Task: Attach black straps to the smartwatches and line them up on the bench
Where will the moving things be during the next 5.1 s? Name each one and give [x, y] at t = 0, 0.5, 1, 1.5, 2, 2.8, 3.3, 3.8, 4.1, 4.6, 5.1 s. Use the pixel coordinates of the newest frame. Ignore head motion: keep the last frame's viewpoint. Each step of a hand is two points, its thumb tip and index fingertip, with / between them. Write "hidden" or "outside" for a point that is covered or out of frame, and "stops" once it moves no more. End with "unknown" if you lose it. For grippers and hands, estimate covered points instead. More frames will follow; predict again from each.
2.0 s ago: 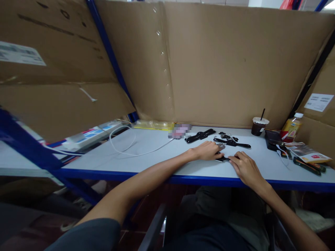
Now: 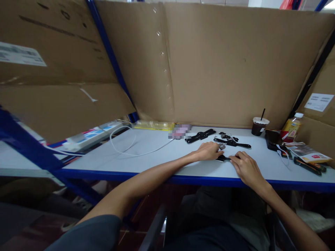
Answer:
black smartwatch with straps: [222, 158] [222, 158] [223, 163] [224, 164] [224, 164] [230, 167] [230, 167] [231, 165] [235, 165] [256, 153] [255, 148]
left hand: [223, 152]/[215, 157] [222, 153]/[215, 157] [224, 159]/[216, 162] [223, 160]/[218, 162] [222, 160]/[219, 162] [224, 164]/[220, 165] [224, 164]/[220, 165] [227, 163]/[225, 161] [229, 164]/[227, 160] [228, 164]/[228, 160] [229, 165]/[229, 162]
right hand: [232, 160]/[229, 160] [233, 161]/[229, 160] [236, 159]/[230, 156] [231, 161]/[229, 158] [219, 176]/[225, 148] [229, 174]/[223, 150] [230, 173]/[224, 150] [229, 169]/[225, 151] [233, 168]/[231, 156] [256, 152]/[254, 145] [257, 121]/[267, 116]

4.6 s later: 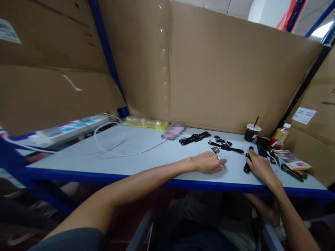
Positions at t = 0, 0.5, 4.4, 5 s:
black smartwatch with straps: [249, 160] [247, 151] stops
right hand: [248, 158]/[246, 151] [250, 128]/[259, 124] unknown

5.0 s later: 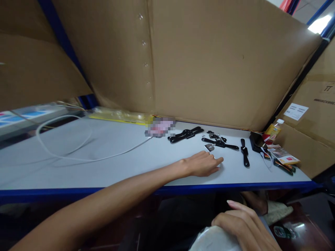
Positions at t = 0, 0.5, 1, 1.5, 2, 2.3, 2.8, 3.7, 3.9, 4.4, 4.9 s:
black smartwatch with straps: [188, 135] [188, 135] [188, 135] [188, 135] [190, 134] [191, 134] [191, 133] [213, 158] [209, 159] [206, 160] [207, 162]
plastic coffee cup with straw: hidden [249, 202] [242, 128] stops
small gray metal watch plate: [209, 147] [209, 147] [209, 147] [209, 147] [209, 147] [209, 147] [209, 147] [209, 147] [210, 147] [205, 148] [202, 149]
left hand: [217, 169]/[217, 163] [217, 168]/[217, 164] [217, 169]/[217, 164] [218, 170]/[218, 164] [190, 135]/[189, 134] [189, 138]/[188, 134] [188, 137]/[189, 134] [210, 162]/[209, 156] [207, 149]/[208, 149] [199, 147]/[204, 145] [198, 151]/[201, 147]

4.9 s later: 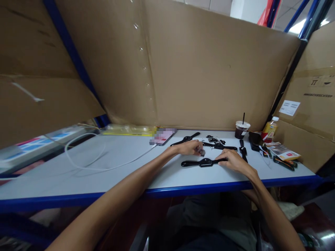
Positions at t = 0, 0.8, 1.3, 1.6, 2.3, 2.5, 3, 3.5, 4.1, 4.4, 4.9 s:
small black watch cover: hidden hidden hidden hidden [209, 137] [209, 137] [209, 137] [209, 137] [209, 137] [208, 136] [202, 154]
left hand: [199, 155]/[202, 151] [202, 155]/[202, 155] [203, 156]/[201, 157] [203, 156]/[202, 158] [198, 144]/[201, 145] [195, 144]/[198, 144] [199, 140]/[200, 138] [206, 140]/[207, 137] [207, 138]/[207, 137] [208, 137]/[207, 137] [202, 150]/[202, 152]
right hand: [219, 163]/[214, 160] [218, 162]/[212, 160] [219, 161]/[213, 161] [219, 161]/[213, 162] [231, 152]/[228, 152] [234, 152]/[231, 153] [226, 149]/[225, 152] stops

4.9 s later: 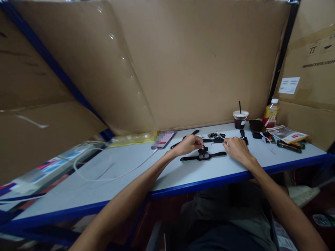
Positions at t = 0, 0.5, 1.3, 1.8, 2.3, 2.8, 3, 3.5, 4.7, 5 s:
left hand: [202, 146]/[203, 148] [203, 152]/[204, 154] [201, 137]/[203, 137] [201, 145]/[203, 146] [206, 151]/[206, 153] stops
right hand: [225, 143]/[225, 145] [225, 142]/[226, 144] [225, 143]/[226, 145] [222, 144]/[222, 146] [217, 154]/[216, 152] [216, 155]/[213, 154] stops

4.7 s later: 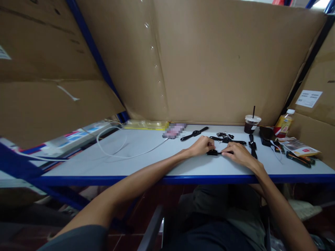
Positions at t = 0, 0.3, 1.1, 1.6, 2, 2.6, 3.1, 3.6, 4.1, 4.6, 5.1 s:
left hand: [215, 148]/[213, 151] [215, 150]/[215, 152] [215, 146]/[211, 147] [211, 151]/[213, 151] [211, 147]/[214, 148] [208, 149]/[218, 152] [206, 147]/[222, 144] [205, 146]/[220, 143] stops

